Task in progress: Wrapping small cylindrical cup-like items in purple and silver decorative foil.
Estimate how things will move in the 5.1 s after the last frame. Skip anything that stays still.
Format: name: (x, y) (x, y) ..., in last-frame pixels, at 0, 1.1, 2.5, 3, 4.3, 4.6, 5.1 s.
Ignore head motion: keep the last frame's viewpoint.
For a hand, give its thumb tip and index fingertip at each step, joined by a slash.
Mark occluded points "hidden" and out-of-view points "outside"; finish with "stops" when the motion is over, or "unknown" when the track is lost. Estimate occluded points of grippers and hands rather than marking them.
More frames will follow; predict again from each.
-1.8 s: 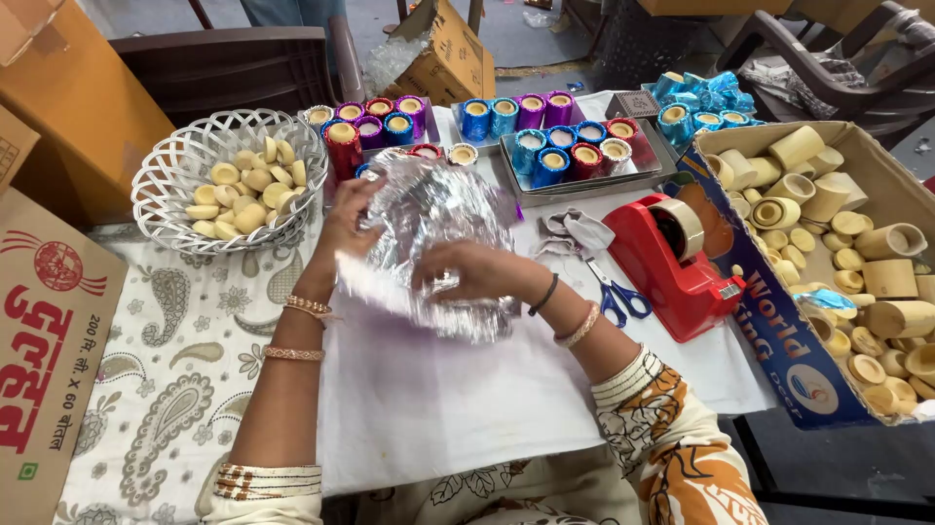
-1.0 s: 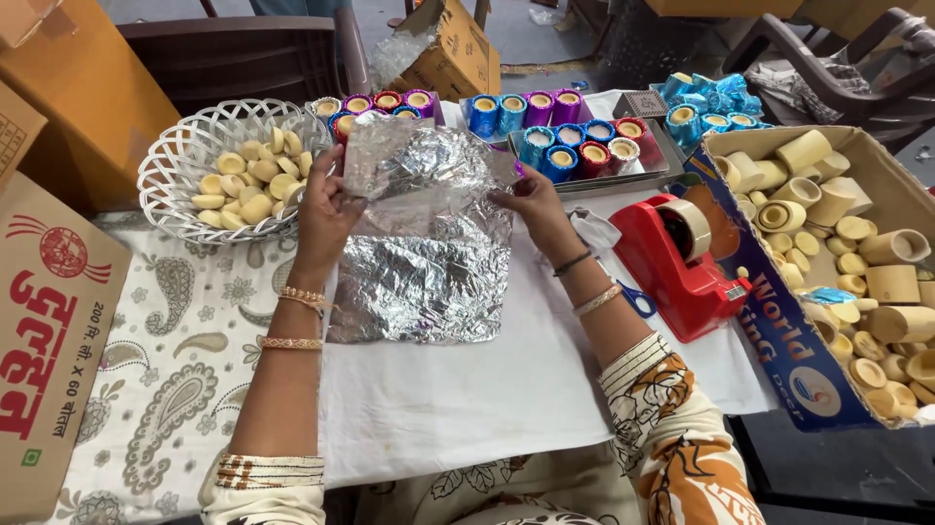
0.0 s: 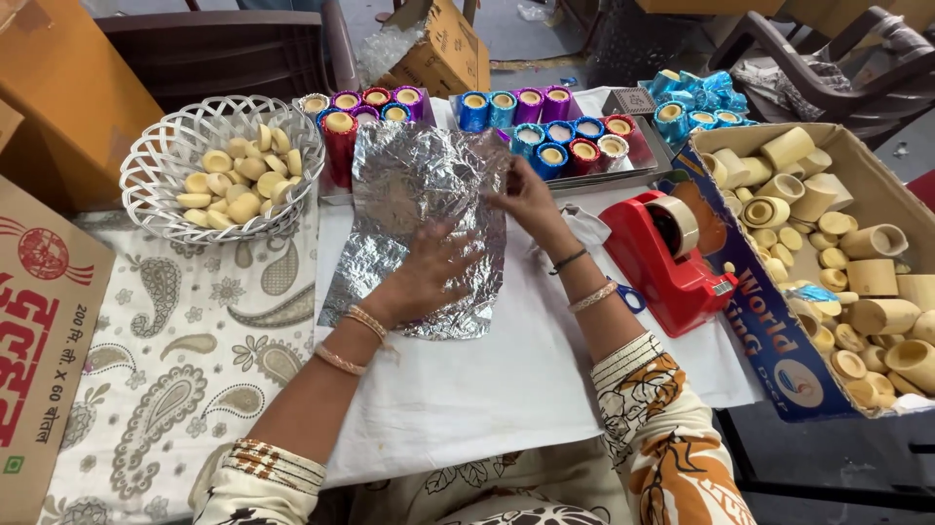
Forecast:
purple and silver foil sheet: (419, 230) (428, 255) (437, 283) (444, 282) (429, 225) (443, 217) (430, 202)
left hand: (477, 297)/(493, 253) (361, 232)/(362, 224) (348, 256)/(358, 259) (439, 302)/(450, 252) (405, 228)/(405, 165) (407, 243)/(407, 168) (398, 230)/(388, 152)
right hand: (486, 184)/(495, 173) (504, 246)/(494, 227) (509, 230)/(497, 230) (508, 218)/(500, 209) (471, 178)/(479, 133) (489, 161)/(495, 143) (471, 183)/(475, 142)

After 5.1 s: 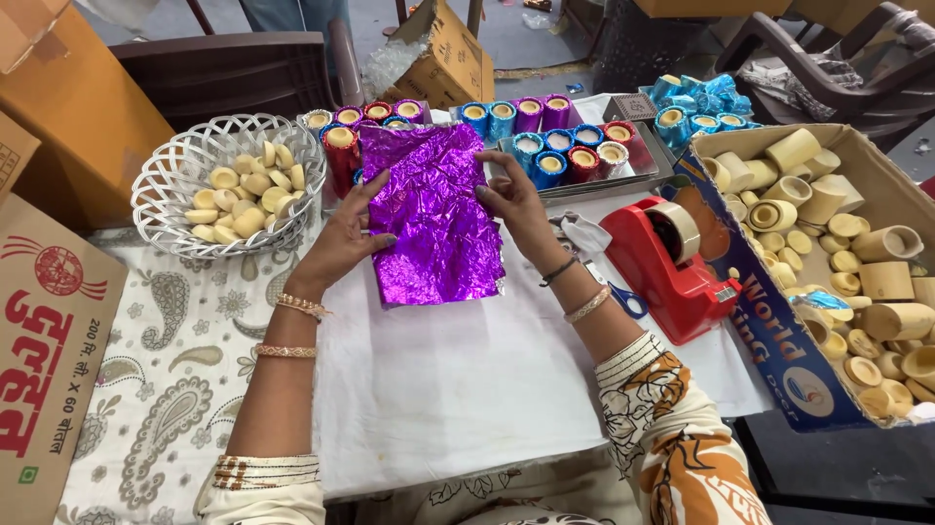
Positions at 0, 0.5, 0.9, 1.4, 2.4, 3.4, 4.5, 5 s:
purple and silver foil sheet: (432, 216) (427, 213) (427, 200) (429, 224) (439, 227) (396, 248) (423, 281) (398, 278)
blue-handled scissors: (624, 298) (624, 298) (624, 298) (624, 298) (624, 298) (609, 299) (579, 303) (556, 282)
left hand: (401, 244)/(391, 168) (396, 232)/(383, 167) (388, 219)/(385, 190) (378, 199)/(371, 195) (376, 202)/(369, 171) (384, 205)/(391, 210) (411, 237)/(401, 241) (382, 241)/(391, 227)
right hand: (474, 197)/(477, 156) (467, 219)/(455, 198) (472, 209)/(463, 185) (479, 199)/(475, 185) (489, 186)/(485, 184) (629, 303)/(616, 282) (588, 333)/(577, 281) (559, 297)/(552, 271)

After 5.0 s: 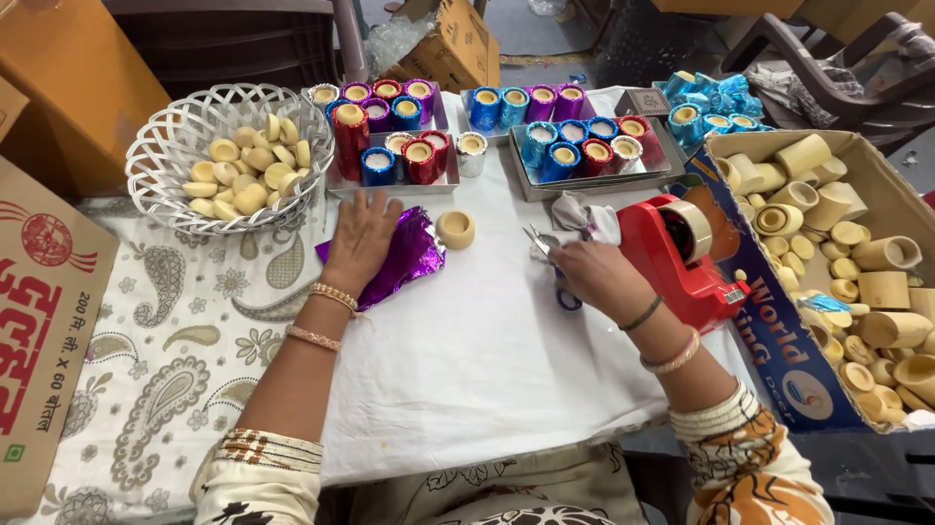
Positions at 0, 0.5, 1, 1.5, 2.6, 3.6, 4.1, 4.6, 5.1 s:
blue-handled scissors: (558, 270) (563, 269) (567, 268) (564, 266) (489, 317) (464, 307) (465, 306) (468, 294) (462, 295)
small round wooden cup: (456, 229) (454, 227) (480, 216) stops
left hand: (381, 219)/(391, 206) (413, 262)/(398, 228) (420, 275)/(407, 221) (426, 277)/(422, 225) (427, 277)/(440, 233) (428, 280)/(442, 233) (431, 280)/(439, 229) (433, 281)/(431, 218) (432, 283)/(427, 211)
right hand: (557, 286)/(552, 260) (451, 252)/(443, 208) (430, 282)/(421, 268) (572, 297)/(584, 291) (498, 323)/(487, 310) (459, 315)/(466, 310) (459, 317)/(468, 311) (458, 297)/(471, 302) (453, 306)/(466, 302)

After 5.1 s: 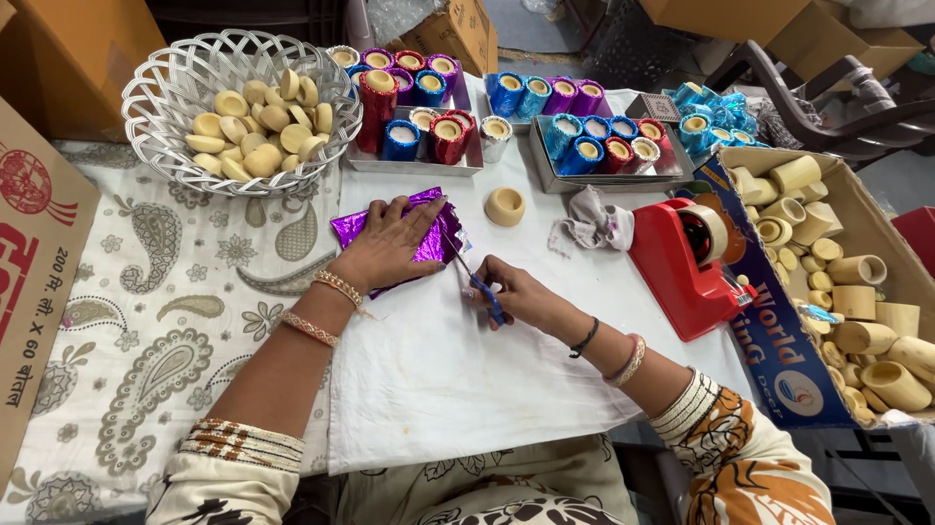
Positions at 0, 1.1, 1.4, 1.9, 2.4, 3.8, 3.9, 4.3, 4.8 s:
blue-handled scissors: (479, 284) (475, 277) (474, 276) (471, 272) (469, 267) (466, 259) stops
left hand: (439, 271)/(440, 198) (439, 271)/(441, 195) (440, 272)/(441, 195) (440, 273)/(441, 196) (440, 273)/(442, 195) (444, 275)/(435, 186) (443, 275)/(433, 192) (441, 275)/(421, 219) (436, 274)/(421, 216)
right hand: (467, 295)/(478, 292) (461, 282)/(472, 281) (460, 283)/(472, 281) (455, 278)/(468, 275) (451, 273)/(465, 270) (441, 260)/(456, 255) stops

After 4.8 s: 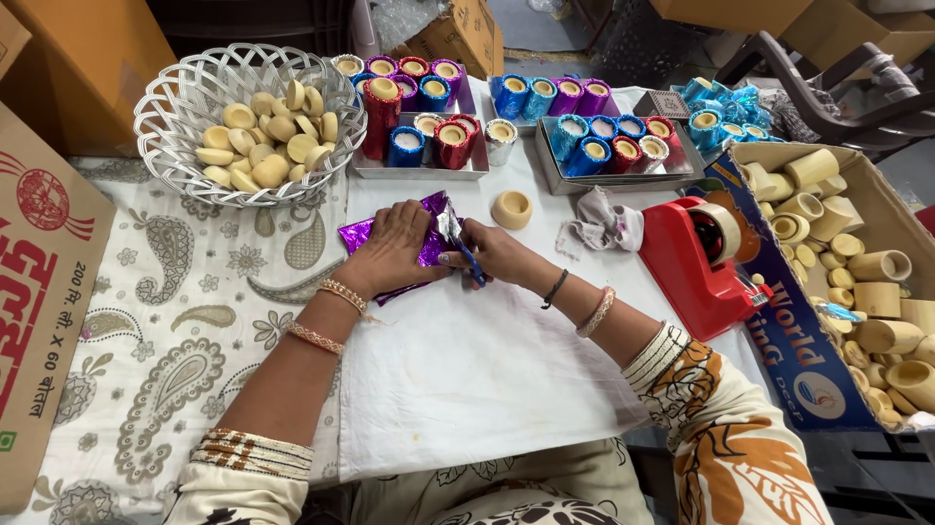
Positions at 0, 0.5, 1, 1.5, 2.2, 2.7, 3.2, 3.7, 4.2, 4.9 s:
blue-handled scissors: (467, 255) (466, 249) (465, 245) (466, 238) (478, 242) (538, 255) (539, 267) stops
narrow strip of purple and silver foil: (449, 222) (449, 222) (449, 222) (449, 222) (461, 163) (463, 163) (462, 162) (426, 145) (411, 134) (420, 147)
left hand: (442, 276)/(426, 219) (444, 279)/(428, 216) (445, 278)/(429, 216) (446, 278)/(427, 216) (431, 212)/(439, 150) (430, 190)/(422, 183) (434, 186)/(426, 185) (427, 166)/(412, 144) (417, 154)/(423, 146) (406, 153)/(405, 147)
right hand: (442, 257)/(460, 253) (439, 251)/(459, 248) (437, 248)/(459, 242) (439, 246)/(455, 237) (436, 263)/(457, 247) (510, 290)/(503, 239) (485, 184)/(478, 172) (449, 152)/(438, 142) (432, 147)/(434, 137) (435, 169)/(443, 154)

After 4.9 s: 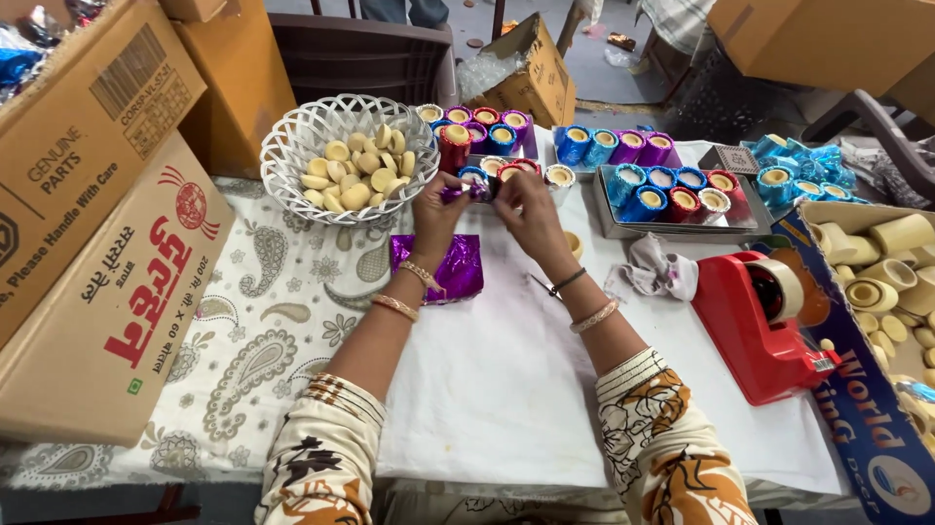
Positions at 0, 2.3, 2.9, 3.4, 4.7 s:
purple and silver foil sheet: (437, 268) (454, 278) (531, 276) (521, 278) (517, 292)
left hand: (470, 192)/(469, 187) (160, 288)/(134, 273) (488, 260)/(490, 233) (478, 253)/(482, 243) (519, 251)/(506, 223)
right hand: (494, 207)/(502, 194) (466, 275)/(473, 246) (542, 234)/(535, 220) (509, 325)/(503, 272) (546, 251)/(546, 246)

